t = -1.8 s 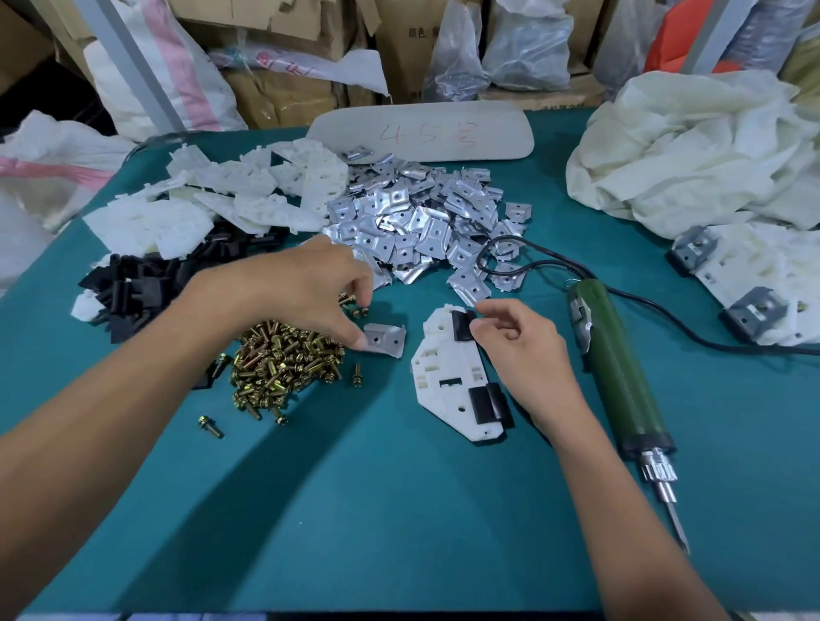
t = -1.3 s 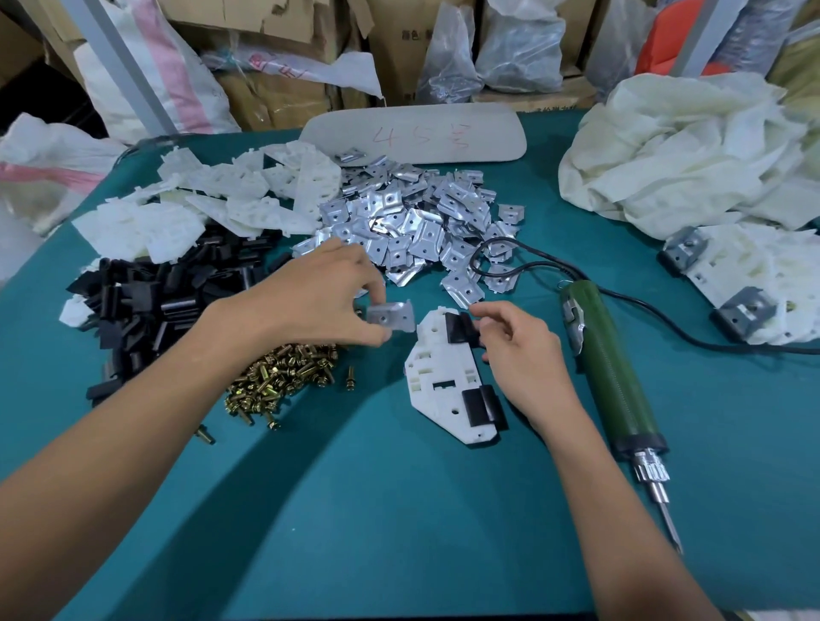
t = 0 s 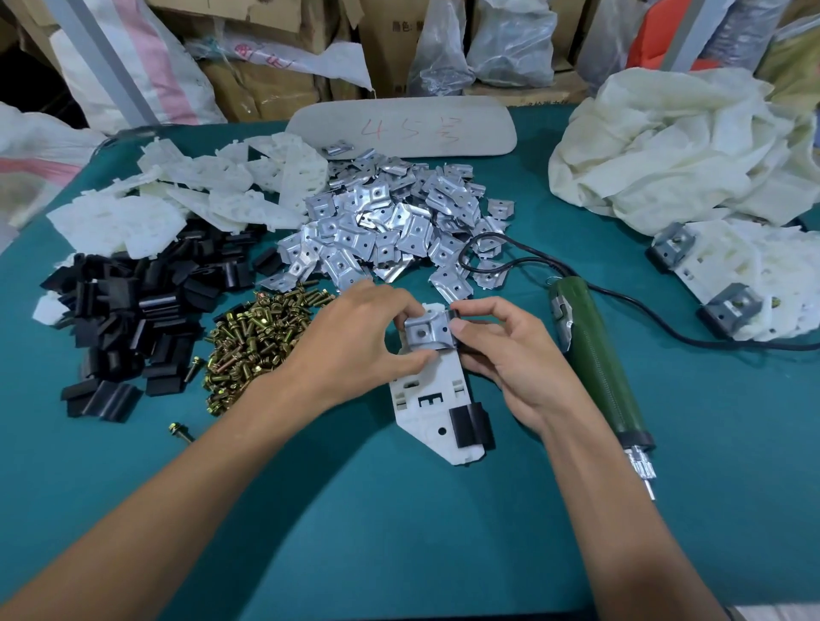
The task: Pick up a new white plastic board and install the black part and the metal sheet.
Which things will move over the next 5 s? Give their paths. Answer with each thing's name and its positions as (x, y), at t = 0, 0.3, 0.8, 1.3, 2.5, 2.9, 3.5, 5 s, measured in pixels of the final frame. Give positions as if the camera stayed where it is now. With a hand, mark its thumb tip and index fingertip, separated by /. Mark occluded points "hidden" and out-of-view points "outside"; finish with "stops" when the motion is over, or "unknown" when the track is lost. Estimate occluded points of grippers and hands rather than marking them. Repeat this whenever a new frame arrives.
white plastic board with black clips: (434, 391) (430, 381) (424, 379) (420, 377) (426, 382) (427, 381) (427, 381) (419, 272)
silver metal sheet: (428, 332) (436, 317) (432, 311) (420, 308) (433, 319) (424, 322) (424, 322) (422, 213)
silver metal sheet: hidden hidden hidden hidden hidden (345, 270) (393, 343) (432, 318)
left hand: (436, 351)/(419, 320) (437, 337)/(417, 301) (423, 321)/(425, 344) (405, 319)/(433, 336) (406, 317)/(416, 337) (322, 266)/(341, 242) (393, 372)/(393, 331) (424, 334)/(416, 281)
right hand: (449, 325)/(452, 313) (455, 318)/(465, 295) (454, 311)/(457, 295) (447, 314)/(445, 286) (459, 322)/(457, 308) (463, 312)/(459, 296) (491, 343)/(476, 336) (448, 320)/(457, 304)

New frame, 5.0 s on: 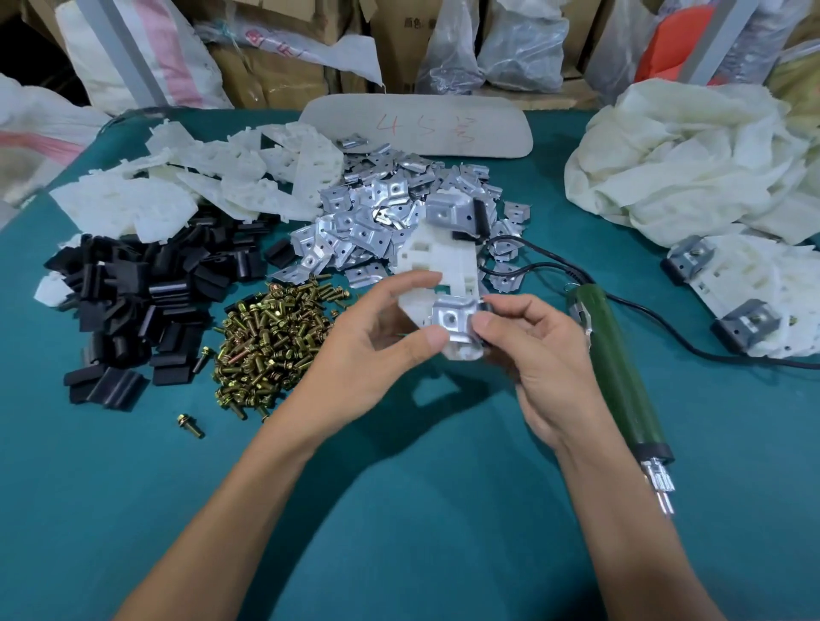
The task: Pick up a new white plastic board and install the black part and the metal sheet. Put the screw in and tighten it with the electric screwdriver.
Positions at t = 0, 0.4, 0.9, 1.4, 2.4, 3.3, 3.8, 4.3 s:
white plastic board with black clips: (443, 271) (436, 277) (430, 282) (431, 282) (437, 302) (433, 388) stops
silver metal sheet: (451, 211) (444, 221) (434, 226) (434, 226) (435, 249) hidden hidden hidden
silver metal sheet: (457, 319) (448, 327) (447, 332) (445, 331) (449, 329) hidden hidden hidden
left hand: (451, 334)/(443, 280) (452, 352)/(430, 293) (445, 355)/(429, 305) (432, 342)/(422, 305) (446, 362)/(416, 273) (388, 309)/(388, 314) (319, 293)/(330, 282) (321, 291)/(335, 281)
right hand: (474, 321)/(482, 306) (471, 326)/(471, 311) (468, 330)/(468, 308) (464, 332)/(468, 310) (471, 326)/(475, 313) (413, 276)/(403, 274) (371, 284)/(363, 285) (499, 362)/(485, 357)

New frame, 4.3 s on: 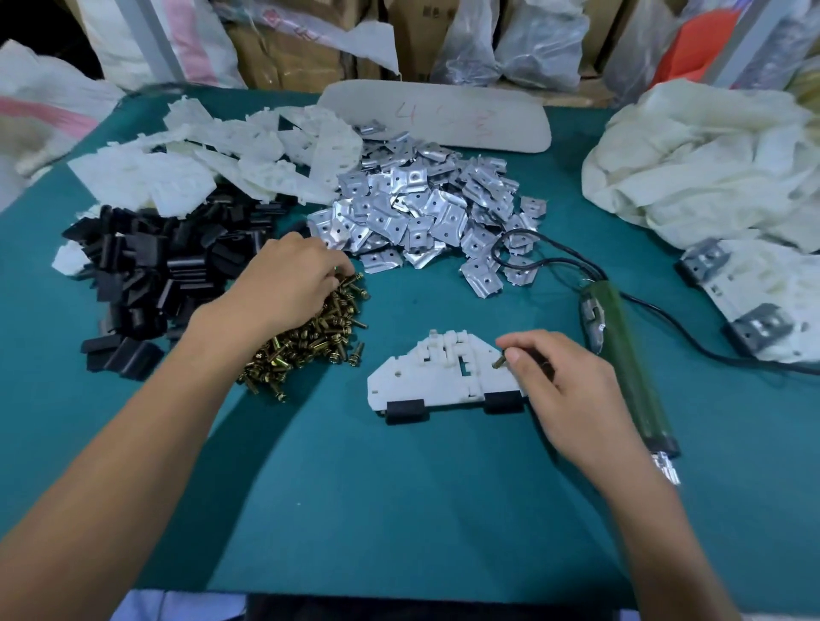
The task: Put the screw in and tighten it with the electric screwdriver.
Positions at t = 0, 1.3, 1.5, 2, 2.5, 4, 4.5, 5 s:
white plastic board with black clips: (445, 376) (443, 375) (444, 376) (444, 374) (445, 374) (455, 372) (481, 364) (480, 365)
brass screw: (500, 361) hidden hidden hidden (497, 360) (517, 361) stops
green electric screwdriver: (628, 374) (628, 374) (628, 374) (628, 374) (628, 374) (628, 374) (654, 362) (684, 319)
left hand: (337, 275)/(351, 266) (395, 366)/(408, 359) (394, 370)/(409, 354) (411, 374)/(410, 344) (396, 377)/(412, 345) (457, 416)/(432, 320) (505, 397)/(476, 315) (504, 398)/(475, 317)
right hand: (512, 353)/(498, 347) (498, 363)/(490, 352) (499, 363)/(490, 353) (499, 361)/(491, 357) (504, 363)/(484, 355) (607, 353)/(617, 316) (628, 391)/(643, 379) (698, 270)/(646, 291)

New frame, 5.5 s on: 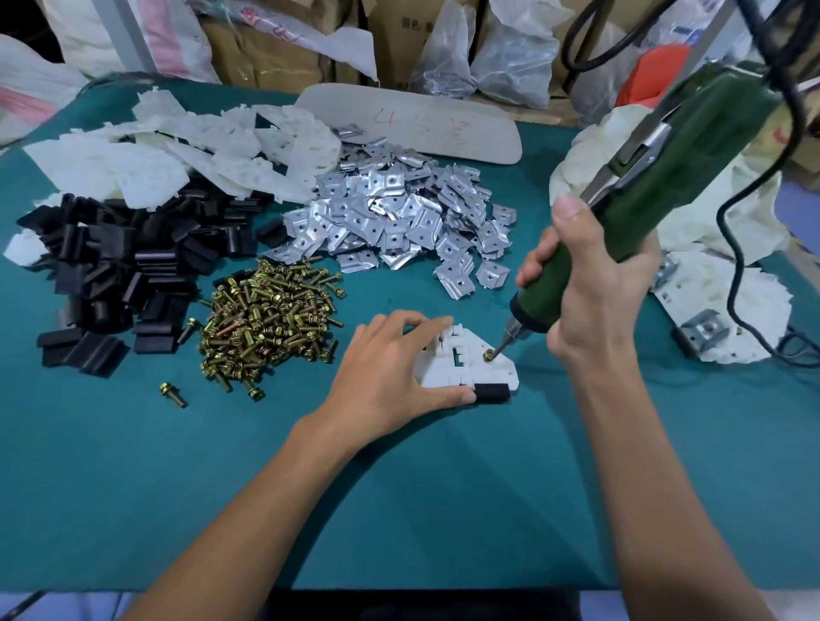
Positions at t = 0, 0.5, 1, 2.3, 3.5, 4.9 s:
white plastic board with black clips: (452, 362) (452, 363) (453, 363) (443, 380) (464, 366) (461, 366)
brass screw: (488, 355) (488, 355) (488, 355) (438, 326) hidden hidden
brass screw: hidden hidden hidden (446, 413) (497, 361) (497, 361)
green electric screwdriver: (638, 205) (622, 194) (620, 196) (688, 184) (648, 199) (637, 202)
left hand: (474, 391)/(449, 316) (473, 391)/(448, 316) (473, 393)/(448, 317) (459, 345)/(410, 317) (496, 402)/(457, 333) (495, 399)/(458, 329)
right hand: (556, 196)/(564, 207) (530, 201)/(542, 213) (530, 208)/(551, 213) (611, 174)/(614, 185) (558, 207)/(575, 214) (546, 210)/(577, 216)

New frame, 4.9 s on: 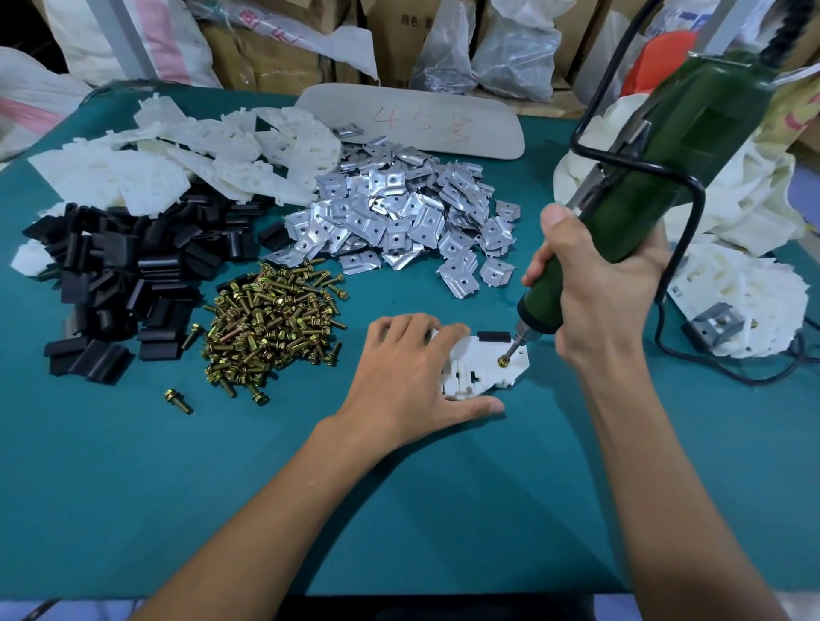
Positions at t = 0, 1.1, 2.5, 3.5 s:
white plastic board with black clips: (466, 366) (466, 365) (456, 325) (703, 281)
brass screw: hidden hidden (418, 317) (676, 237)
brass screw: (504, 361) (504, 361) (492, 300) (714, 302)
green electric screwdriver: (644, 195) (644, 196) (594, 375) (594, 375)
left hand: (502, 400)/(463, 329) (501, 399)/(464, 328) (479, 356)/(446, 303) (438, 305)/(448, 318)
right hand: (550, 206)/(582, 211) (549, 207)/(585, 211) (547, 339)/(546, 317) (710, 252)/(711, 248)

